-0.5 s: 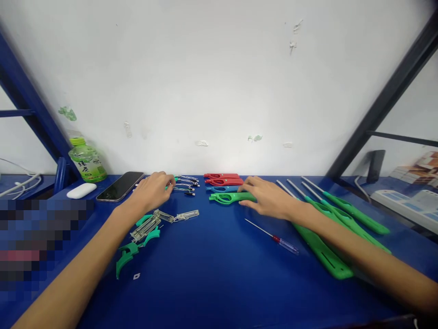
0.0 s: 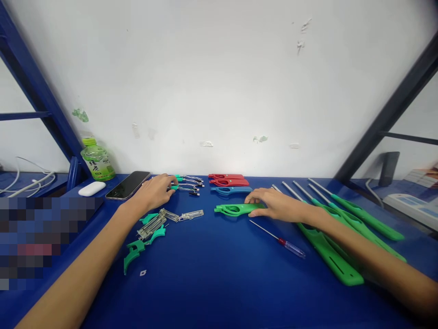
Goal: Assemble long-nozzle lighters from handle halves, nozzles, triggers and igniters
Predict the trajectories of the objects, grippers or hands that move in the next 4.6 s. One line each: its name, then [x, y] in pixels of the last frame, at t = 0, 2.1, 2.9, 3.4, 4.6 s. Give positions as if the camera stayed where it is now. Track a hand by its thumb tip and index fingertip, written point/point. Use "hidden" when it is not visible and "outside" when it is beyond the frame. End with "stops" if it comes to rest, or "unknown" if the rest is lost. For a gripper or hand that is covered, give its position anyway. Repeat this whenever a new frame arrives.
green handle half, hollow base: [238, 210] [259, 296] stops
left hand: [176, 192]/[175, 184] [187, 304]/[216, 286] [197, 298]/[211, 278] [196, 300]/[211, 273] [194, 297]/[213, 287]
right hand: [250, 214]/[245, 204] [267, 307]/[257, 276] [267, 306]/[259, 281] [268, 308]/[260, 285] [267, 296]/[258, 288]

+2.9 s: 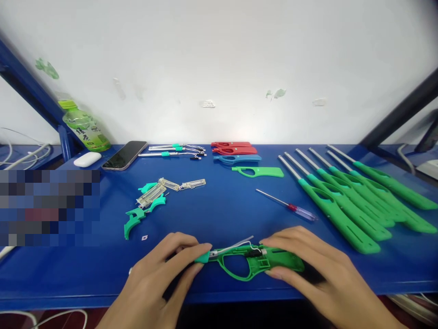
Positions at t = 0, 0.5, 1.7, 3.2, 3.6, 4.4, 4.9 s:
green handle half, hollow base: [261, 261] [261, 262] [260, 260] [256, 255] [256, 255] [258, 253] [261, 253]
metal nozzle with teal collar and wires: [201, 257] [199, 257] [201, 254] [192, 254] [192, 254] [183, 251] [185, 252]
teal plastic trigger: [157, 203] [157, 203] [157, 203] [150, 207] [172, 208] [242, 259] [245, 259]
left hand: [197, 261]/[211, 245] [197, 263]/[211, 240] [194, 260]/[214, 251] [153, 204]/[147, 209] [168, 209]/[166, 210] [199, 268]/[230, 252] [206, 260]/[233, 250]
right hand: [270, 268]/[263, 247] [270, 270]/[263, 251] [271, 261]/[261, 253] [265, 262]/[265, 263] [266, 260]/[264, 260] [267, 259]/[265, 261] [269, 262]/[266, 264]

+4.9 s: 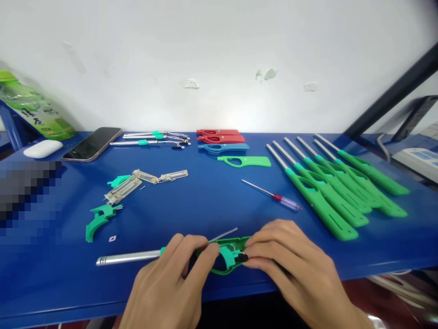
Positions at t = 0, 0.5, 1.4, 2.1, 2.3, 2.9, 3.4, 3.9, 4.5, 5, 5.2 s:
metal nozzle with teal collar and wires: [160, 253] [156, 255] [150, 257] [159, 254] [159, 254] [163, 253] [158, 254] [162, 251] [139, 258] [173, 251] [173, 251]
left hand: [184, 260]/[214, 247] [184, 259]/[215, 243] [187, 256]/[215, 242] [215, 266]/[221, 251] [213, 267]/[219, 251] [184, 252]/[204, 235] [188, 250]/[198, 244] [189, 245]/[204, 244] [202, 251]/[216, 239] [160, 203]/[177, 201] [130, 186]/[140, 191]
right hand: [251, 258]/[247, 261] [253, 252]/[247, 256] [251, 255]/[245, 255] [255, 259]/[242, 258] [254, 260]/[243, 259] [247, 265]/[238, 240] [251, 254]/[232, 229] [244, 231]/[230, 232] [248, 236]/[228, 239] [195, 186]/[187, 181] [178, 183]/[171, 173]

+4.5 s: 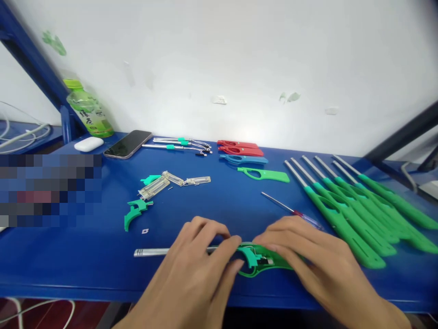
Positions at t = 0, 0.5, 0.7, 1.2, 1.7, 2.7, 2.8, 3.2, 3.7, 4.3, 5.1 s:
metal nozzle with teal collar and wires: [166, 251] [195, 251] [195, 251] [195, 251] [195, 251] [195, 251] [195, 251] [195, 251] [195, 251] [195, 251] [164, 249]
clear plastic gas tank: [198, 180] [198, 180] [194, 182] [207, 174] [258, 196] [255, 208] [254, 209] [261, 213] [263, 214] [277, 231] [278, 230]
tiny white square washer: [145, 231] [145, 231] [145, 231] hidden hidden [204, 201] stops
left hand: [229, 253]/[241, 244] [189, 203]/[203, 204] [163, 184]/[170, 190] [144, 224]/[152, 226] unknown
right hand: [273, 245]/[254, 245] [225, 191]/[215, 185] [202, 187]/[197, 176] [222, 182]/[206, 175] [262, 208]/[253, 198] [257, 214]/[247, 207] [256, 215]/[246, 208] [259, 221]/[248, 214] [263, 218]/[251, 213] [284, 224]/[277, 234] [285, 224]/[275, 233]

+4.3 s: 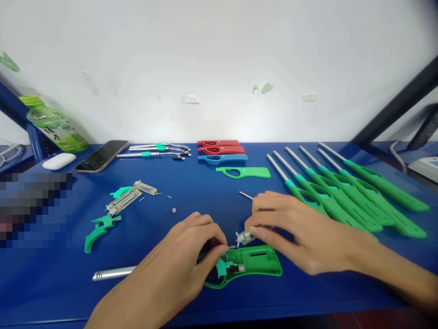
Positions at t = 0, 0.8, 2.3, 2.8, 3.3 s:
metal nozzle with teal collar and wires: [127, 271] [129, 268] [133, 270] [122, 270] [142, 267]
clear plastic gas tank: [247, 236] [248, 234] [243, 236] [251, 242] [253, 252]
left hand: [225, 241]/[224, 256] [226, 239]/[227, 248] [224, 238]/[227, 249] [210, 256]/[221, 234] [214, 274]/[219, 250]
right hand: [252, 229]/[249, 239] [254, 228]/[248, 238] [254, 236]/[240, 234] [263, 239]/[247, 230] [267, 254]/[251, 241]

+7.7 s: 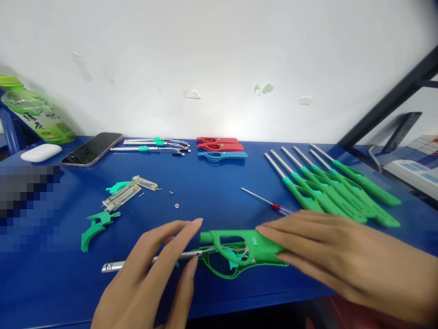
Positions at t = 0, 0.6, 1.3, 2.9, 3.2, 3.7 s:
green handle half, hollow base: [246, 260] [247, 266] [249, 267] [244, 296] [243, 283] [231, 272]
green handle half, cover: [252, 245] [247, 255] [248, 256] [245, 281] [244, 270] [232, 260]
metal nozzle with teal collar and wires: [159, 259] [169, 261] [170, 261] [96, 285] [114, 280] [117, 279]
teal plastic trigger: [231, 258] [231, 260] [231, 260] [229, 286] [230, 275] [219, 265]
left hand: [186, 255]/[201, 226] [179, 264]/[208, 244] [185, 265]/[206, 240] [166, 283]/[195, 262] [165, 287]/[201, 257] [192, 265]/[203, 250]
right hand: [294, 263]/[258, 241] [283, 261]/[249, 252] [279, 265]/[247, 246] unknown

